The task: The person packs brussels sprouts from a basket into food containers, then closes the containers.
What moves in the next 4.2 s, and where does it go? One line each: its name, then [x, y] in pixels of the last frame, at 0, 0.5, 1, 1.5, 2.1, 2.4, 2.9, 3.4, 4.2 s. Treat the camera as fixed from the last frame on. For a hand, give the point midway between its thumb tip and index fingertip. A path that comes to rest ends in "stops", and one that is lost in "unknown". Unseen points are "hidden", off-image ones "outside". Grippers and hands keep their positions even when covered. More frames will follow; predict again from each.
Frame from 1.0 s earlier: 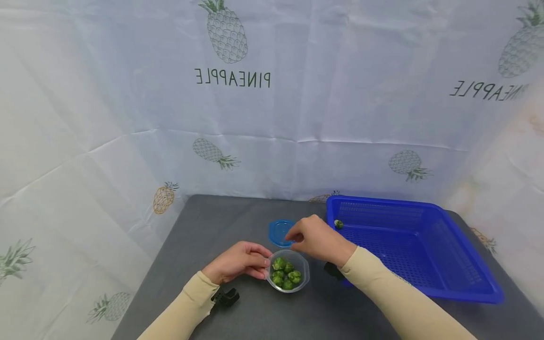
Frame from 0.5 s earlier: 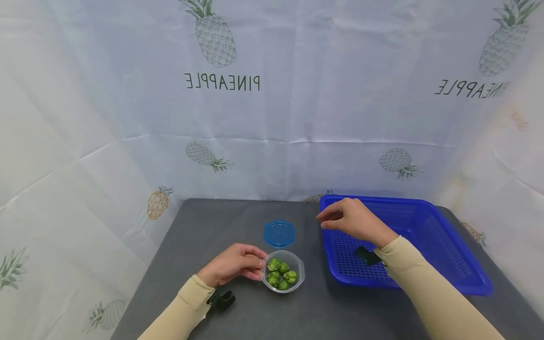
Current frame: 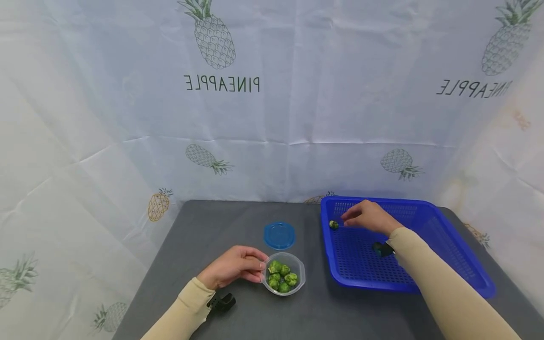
small green brussels sprout: [333, 225] [333, 225] [333, 225] [332, 225] [333, 225] [332, 225] [333, 225] [339, 225] [281, 263]
right hand: [344, 224] [343, 226] [340, 227] [338, 227] [336, 228] [335, 227] [337, 227] [342, 229] [283, 266]

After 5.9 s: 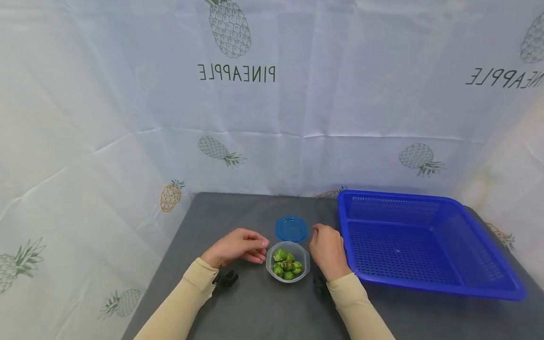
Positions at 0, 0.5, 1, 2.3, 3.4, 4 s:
blue plastic container lid: [292, 229] [291, 229] [288, 228] [283, 252] [287, 260] [287, 260]
left hand: [268, 247] [275, 227] [272, 226] [264, 244] [271, 251] [271, 258]
right hand: [315, 232] [308, 232] [306, 232] [301, 251] [303, 254] [302, 256]

